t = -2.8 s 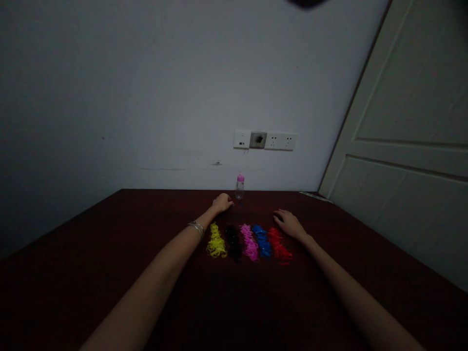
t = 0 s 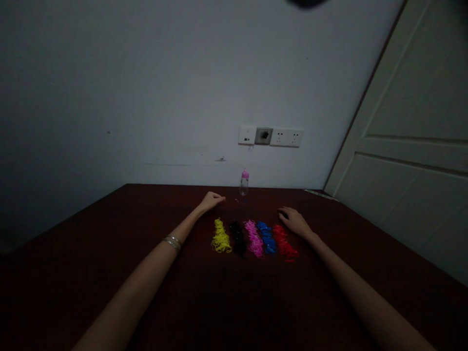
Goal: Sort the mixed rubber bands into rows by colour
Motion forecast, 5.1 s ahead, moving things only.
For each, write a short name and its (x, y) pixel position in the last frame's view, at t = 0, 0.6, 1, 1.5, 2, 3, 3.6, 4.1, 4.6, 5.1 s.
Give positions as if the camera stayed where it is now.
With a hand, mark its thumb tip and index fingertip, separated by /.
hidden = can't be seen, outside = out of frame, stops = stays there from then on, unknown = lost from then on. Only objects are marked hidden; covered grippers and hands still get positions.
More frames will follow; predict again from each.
blue rubber band: hidden hidden hidden hidden hidden hidden hidden hidden (246, 200) (263, 221)
left hand: (225, 198)/(225, 202) (219, 196)/(220, 202) (218, 196)/(220, 204) (218, 197)/(220, 204) (218, 197)/(220, 204) (220, 197)/(222, 196) (244, 200)/(243, 200) (244, 202)/(243, 200) (246, 200)/(246, 201) (260, 220)/(262, 222)
right hand: (280, 214)/(279, 210) (272, 207)/(272, 206) (241, 202)/(241, 202) (236, 201)/(236, 198) (247, 205)/(242, 198) (280, 212)/(278, 209) stops

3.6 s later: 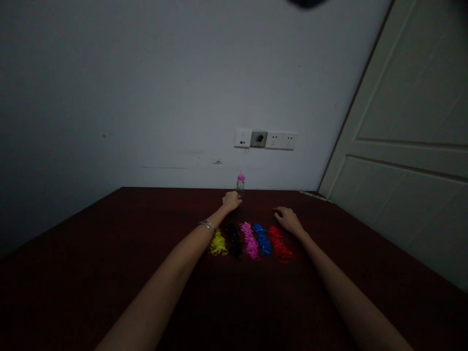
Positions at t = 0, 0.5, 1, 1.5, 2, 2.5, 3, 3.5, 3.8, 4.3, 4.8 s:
small clear bottle: (241, 188) (241, 188) (241, 188) (241, 188) (241, 188) (241, 188) (241, 188) (240, 189) (239, 190) (241, 191) (235, 202)
pink bottle cap: (241, 176) (241, 176) (241, 176) (241, 176) (241, 176) (241, 176) (241, 176) (242, 178) (240, 178) (246, 177) (238, 187)
blue rubber band: hidden hidden (243, 203) (260, 224) hidden hidden hidden hidden hidden hidden hidden
left hand: (241, 202)/(239, 202) (241, 205)/(240, 202) (242, 203)/(243, 204) (256, 223)/(258, 224) (248, 209)/(247, 211) (213, 195)/(215, 204) (213, 195)/(215, 205) (215, 198)/(216, 207) (215, 198)/(216, 207) (213, 197)/(215, 204) (233, 203)/(237, 197)
right hand: (276, 214)/(273, 211) (275, 213)/(273, 211) (275, 213)/(273, 210) (275, 213)/(273, 210) (275, 213)/(273, 210) (276, 214)/(273, 210) (260, 189)/(259, 182) (240, 182)/(241, 174) (239, 183)/(240, 174) (243, 185)/(245, 172) (235, 194)/(236, 179)

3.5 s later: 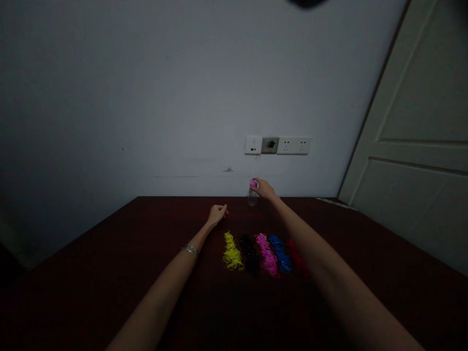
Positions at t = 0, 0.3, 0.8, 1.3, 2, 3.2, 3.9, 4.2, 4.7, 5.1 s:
small clear bottle: (253, 197) (252, 197) (255, 200) (251, 213) (252, 213) stops
pink bottle cap: (254, 184) (252, 185) (260, 185) (252, 195) (255, 195) (256, 196) stops
left hand: (226, 205)/(228, 214) (227, 205)/(228, 214) (225, 204)/(227, 212) (246, 211)/(250, 204) (258, 215)/(254, 210) (259, 216)/(256, 211) (261, 219)/(259, 211) stops
right hand: (252, 188)/(253, 179) (251, 189)/(252, 180) (255, 192)/(257, 178) (248, 202)/(249, 186) (250, 197)/(256, 199) (253, 200)/(248, 194) (252, 204)/(248, 196) (247, 202)/(249, 196) (252, 204)/(249, 194) (251, 200)/(255, 199)

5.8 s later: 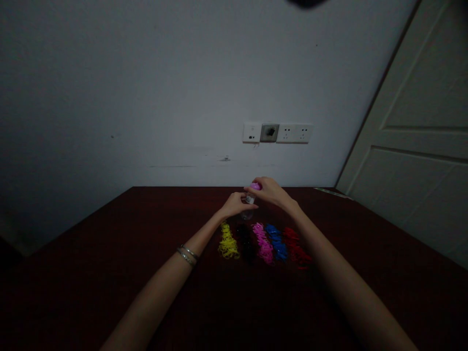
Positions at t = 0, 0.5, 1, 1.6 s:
pink bottle cap: (254, 186) (252, 185) (272, 180) (264, 209)
left hand: (257, 208)/(255, 203) (255, 207)/(254, 200) (251, 203)/(248, 198) (248, 203)/(245, 199)
right hand: (246, 189)/(251, 187) (253, 189)/(246, 180) (270, 184)/(267, 174) (269, 214)/(263, 210)

